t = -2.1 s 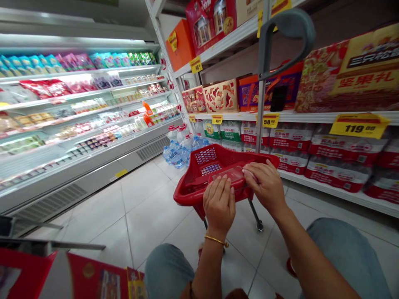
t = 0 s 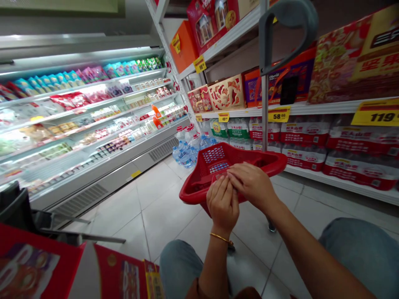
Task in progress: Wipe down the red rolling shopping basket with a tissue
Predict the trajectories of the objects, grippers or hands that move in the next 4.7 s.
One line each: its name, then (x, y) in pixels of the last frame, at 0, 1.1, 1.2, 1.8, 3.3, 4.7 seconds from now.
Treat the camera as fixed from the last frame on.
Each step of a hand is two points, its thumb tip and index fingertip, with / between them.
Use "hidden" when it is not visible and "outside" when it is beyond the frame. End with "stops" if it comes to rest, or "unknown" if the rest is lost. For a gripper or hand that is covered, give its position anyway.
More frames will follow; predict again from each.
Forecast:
red rolling shopping basket: (223, 167) (224, 169) (224, 168) (224, 168) (220, 171) (216, 175)
crumpled white tissue: hidden hidden hidden (256, 175) (255, 177) (247, 179)
left hand: (233, 190)/(234, 177) (228, 191)/(231, 180) (227, 192)/(230, 180) (229, 190)/(232, 180) (251, 183)/(252, 172) (248, 188)/(251, 176)
right hand: (229, 174)/(226, 175) (242, 177)/(238, 172) (232, 185)/(228, 178) (252, 180)/(249, 176) (256, 180)/(252, 174) (251, 187)/(245, 180)

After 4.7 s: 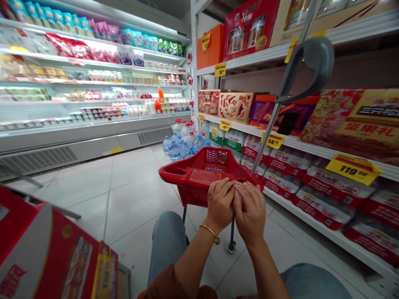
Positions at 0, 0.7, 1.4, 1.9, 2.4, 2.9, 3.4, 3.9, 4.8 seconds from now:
red rolling shopping basket: (209, 174) (210, 174) (211, 174) (208, 174) (206, 175) (209, 177) (211, 176) (215, 174) (223, 174)
crumpled white tissue: (238, 186) (260, 192) (239, 190) (256, 191) (248, 194) (240, 198) (236, 196) (239, 196) (228, 197)
left hand: (236, 194)/(241, 184) (237, 193)/(241, 185) (235, 194)/(240, 186) (232, 193)/(237, 186) (222, 194)/(228, 188) (213, 193)/(216, 189) (231, 203)/(233, 194) (229, 199)/(232, 195) (224, 197)/(227, 197)
right hand: (239, 194)/(236, 186) (264, 184)/(260, 179) (239, 196)/(236, 187) (257, 183)/(252, 181) unknown

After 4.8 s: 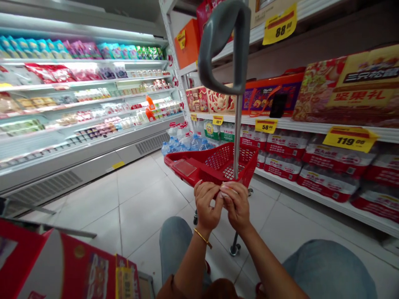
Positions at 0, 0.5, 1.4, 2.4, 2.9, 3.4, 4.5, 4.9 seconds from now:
red rolling shopping basket: (216, 169) (219, 169) (232, 172) (227, 170) (216, 171) (214, 173) (220, 168) (230, 173)
crumpled white tissue: (223, 192) (235, 189) (229, 190) (233, 192) (232, 191) (231, 190) (233, 175) (227, 157)
left hand: (220, 192)/(223, 191) (218, 192)/(222, 189) (226, 196)/(231, 187) (232, 199)/(228, 185) (230, 200)/(229, 190) (229, 198)/(228, 188) (220, 194)/(224, 186) (214, 141)/(234, 133)
right hand: (228, 197)/(221, 189) (236, 188)/(233, 180) (231, 193)/(228, 183) (241, 194)/(239, 179) unknown

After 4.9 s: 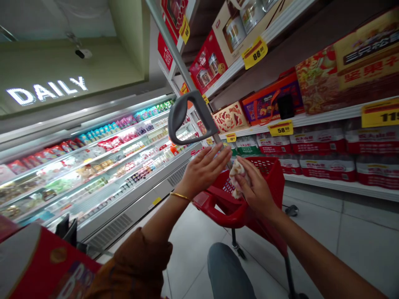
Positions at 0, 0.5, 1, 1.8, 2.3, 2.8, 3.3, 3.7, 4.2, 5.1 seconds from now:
crumpled white tissue: (236, 177) (234, 178) (237, 186) (229, 172) (242, 193) (250, 206) (255, 219) (251, 200) (252, 224) (250, 222)
left hand: (220, 167)/(233, 156) (221, 157)/(230, 153) (221, 158)/(228, 155) (218, 159)/(228, 154) (223, 167)/(232, 165) (241, 199)/(245, 190) (243, 199)/(243, 196) (247, 205)/(247, 192) (247, 210)/(245, 196) (249, 215)/(250, 204)
right hand: (238, 175)/(236, 158) (231, 178)/(230, 161) (235, 185)/(234, 170) (222, 172)/(222, 170) (233, 194)/(233, 190) (245, 202)/(238, 198) (256, 218)/(252, 201) (252, 203)/(249, 191) (250, 220)/(252, 206) (250, 221)/(250, 206)

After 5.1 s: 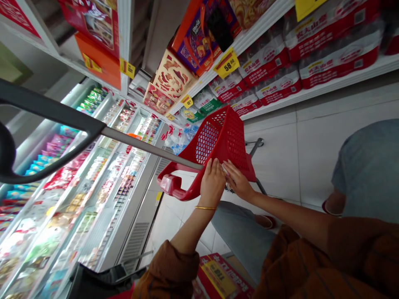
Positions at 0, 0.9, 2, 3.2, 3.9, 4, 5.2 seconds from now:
red rolling shopping basket: (215, 152) (218, 148) (221, 148) (218, 148) (218, 149) (218, 149) (222, 145)
crumpled white tissue: (227, 179) (231, 165) (236, 167) (240, 168) (248, 177) (249, 179) (231, 161)
left hand: (223, 174)/(221, 163) (222, 170)/(222, 162) (228, 171)/(228, 164) (234, 172)/(234, 166) (233, 173)/(234, 168) (234, 173)/(234, 167) (214, 157)/(211, 148)
right hand: (227, 177)/(222, 165) (226, 172)/(221, 161) (232, 172)/(229, 162) (236, 175)/(235, 163) unknown

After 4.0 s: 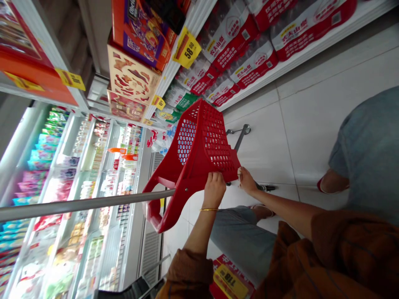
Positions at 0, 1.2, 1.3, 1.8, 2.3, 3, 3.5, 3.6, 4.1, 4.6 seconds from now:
crumpled white tissue: (240, 177) (215, 169) (209, 170) (208, 166) (216, 174) (212, 175) (207, 172) (207, 169) (224, 175) (224, 168)
left hand: (221, 180)/(220, 173) (191, 173)/(186, 162) (192, 175)/(188, 163) (194, 178)/(190, 167) (192, 187)/(191, 174) (193, 191)/(191, 178) (194, 189)/(191, 177) (196, 188)/(193, 176) (203, 184)/(195, 172) (223, 188)/(219, 175)
right hand: (239, 172)/(236, 164) (216, 169)/(210, 161) (211, 171)/(203, 161) (204, 178)/(196, 169) (213, 183)/(204, 175) (207, 187)/(198, 181) (203, 185)/(194, 176) (200, 184)/(191, 174) (222, 187)/(212, 183) (222, 180)/(215, 171)

